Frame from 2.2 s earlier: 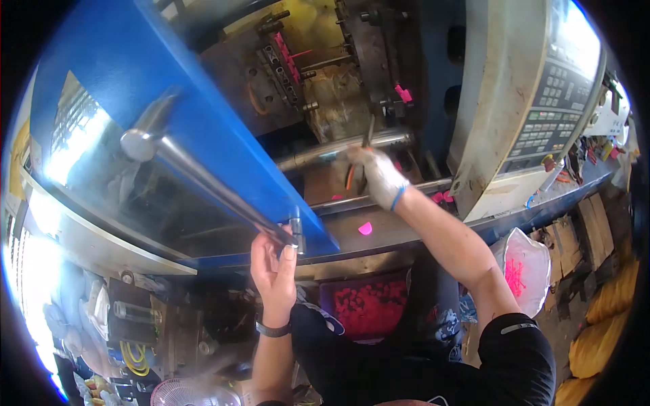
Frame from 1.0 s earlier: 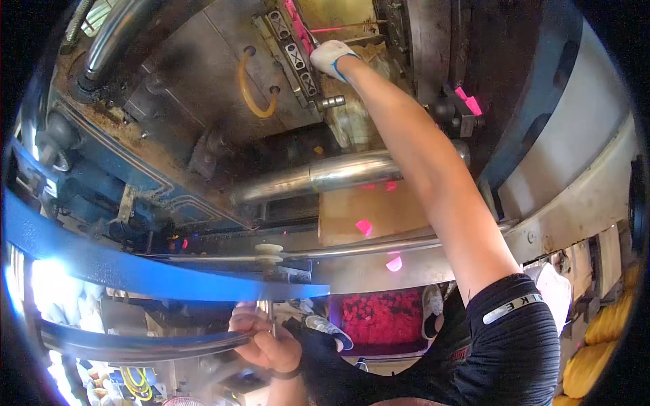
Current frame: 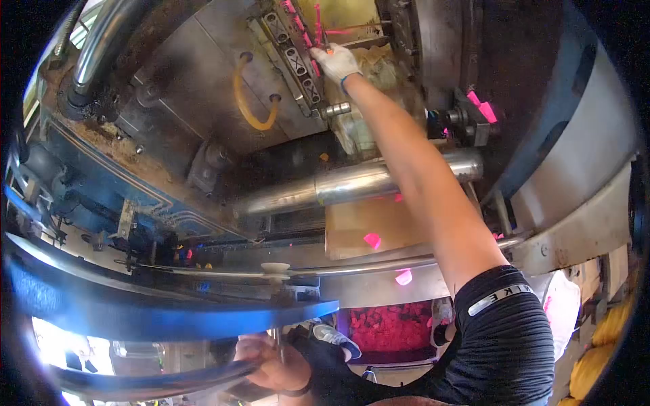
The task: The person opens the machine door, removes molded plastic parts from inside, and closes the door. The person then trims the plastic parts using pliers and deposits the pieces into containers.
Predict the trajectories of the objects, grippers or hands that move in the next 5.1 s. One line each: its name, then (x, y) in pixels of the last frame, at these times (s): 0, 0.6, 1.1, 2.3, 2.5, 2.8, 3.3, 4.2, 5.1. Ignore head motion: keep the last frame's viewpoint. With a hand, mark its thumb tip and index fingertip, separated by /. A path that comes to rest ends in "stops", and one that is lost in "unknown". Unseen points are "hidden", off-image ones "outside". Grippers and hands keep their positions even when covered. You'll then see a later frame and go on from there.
blue sliding machine door with window and steel handle: (152, 320) (154, 325) (158, 328) (150, 314) (140, 310) (117, 302) (100, 325) outside (408, 380)
orange-handled pliers: (326, 45) (336, 27) (309, 5) (336, 59) (352, 70) (369, 85) (463, 244) (540, 359) (585, 326)
pink molded plastic runner: (319, 28) (332, 18) hidden (336, 43) (350, 53) (371, 61) (593, 315) hidden hidden
left hand: (261, 360)/(255, 348) (259, 360)/(252, 349) (256, 356)/(255, 351) (256, 360)/(255, 348) (268, 361)/(260, 352) (272, 358)/(260, 346) (281, 361)/(274, 348) (470, 366)/(464, 350) (401, 349)/(403, 341)
right hand: (311, 49)/(322, 49) (317, 30)/(332, 31) outside/(297, 5) (319, 64)/(324, 70) (339, 73)/(347, 79) (357, 91)/(365, 93) (449, 245)/(434, 236) (560, 346)/(555, 339) (572, 340)/(587, 311)

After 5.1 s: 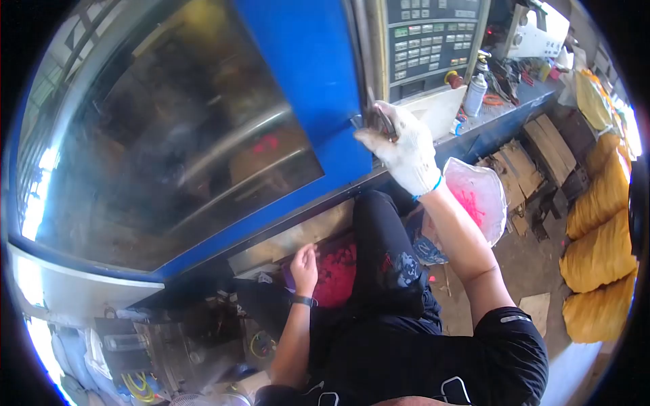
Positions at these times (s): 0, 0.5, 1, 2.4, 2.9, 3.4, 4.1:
blue sliding machine door with window and steel handle: (193, 132) (189, 164) hidden (181, 154) (190, 156) stops
orange-handled pliers: (381, 122) (390, 119) hidden (392, 118) stops
left hand: (311, 251)/(311, 245) (314, 273)/(313, 269) (351, 280)/(356, 272) (432, 383)/(450, 370) (410, 377)/(425, 367) (405, 371)/(426, 359) (384, 374)/(411, 363)

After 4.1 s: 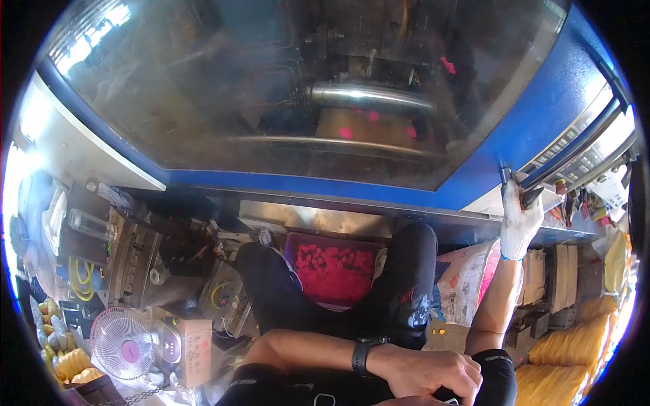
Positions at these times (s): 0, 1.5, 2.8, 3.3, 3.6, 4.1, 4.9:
blue sliding machine door with window and steel handle: (310, 81) (301, 86) (327, 148) (325, 149) (323, 147) (323, 148) (318, 140)
left hand: outside outside (417, 378)/(416, 373) (308, 294)/(312, 296) (255, 276)/(260, 285) (248, 269)/(253, 281) (248, 268)/(252, 280)

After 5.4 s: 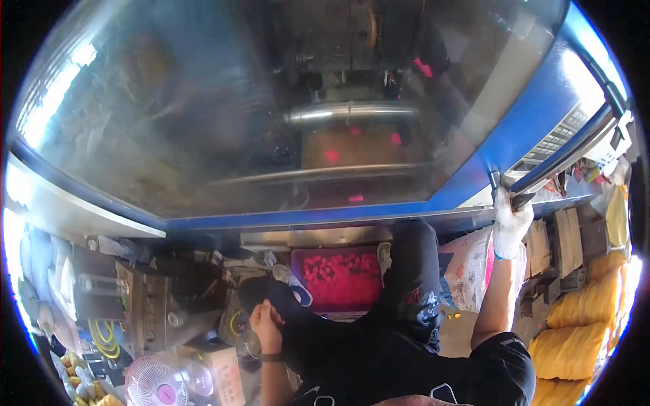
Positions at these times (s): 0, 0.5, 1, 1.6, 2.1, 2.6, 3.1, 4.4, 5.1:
blue sliding machine door with window and steel handle: (289, 107) (282, 84) (282, 80) (276, 85) (275, 86) (271, 86) (269, 85) (242, 84) (132, 98)
orange-handled pliers: (519, 201) (519, 201) (519, 200) (520, 201) (519, 202) (519, 201) (520, 200) (491, 205) (378, 249)
left hand: (265, 301)/(270, 312) (266, 301)/(271, 311) (268, 301)/(272, 311) (268, 301)/(272, 312) (267, 301)/(272, 312) (267, 301)/(272, 312) (267, 300)/(272, 312) (274, 295)/(278, 306) (284, 258)/(279, 244)
right hand: (501, 189)/(505, 177) (501, 191)/(504, 184) (502, 191)/(503, 185) (502, 190)/(504, 186) (502, 187)/(504, 192) (502, 187)/(503, 183) (501, 187)/(504, 188) (467, 196)/(479, 190) (368, 230)/(362, 233)

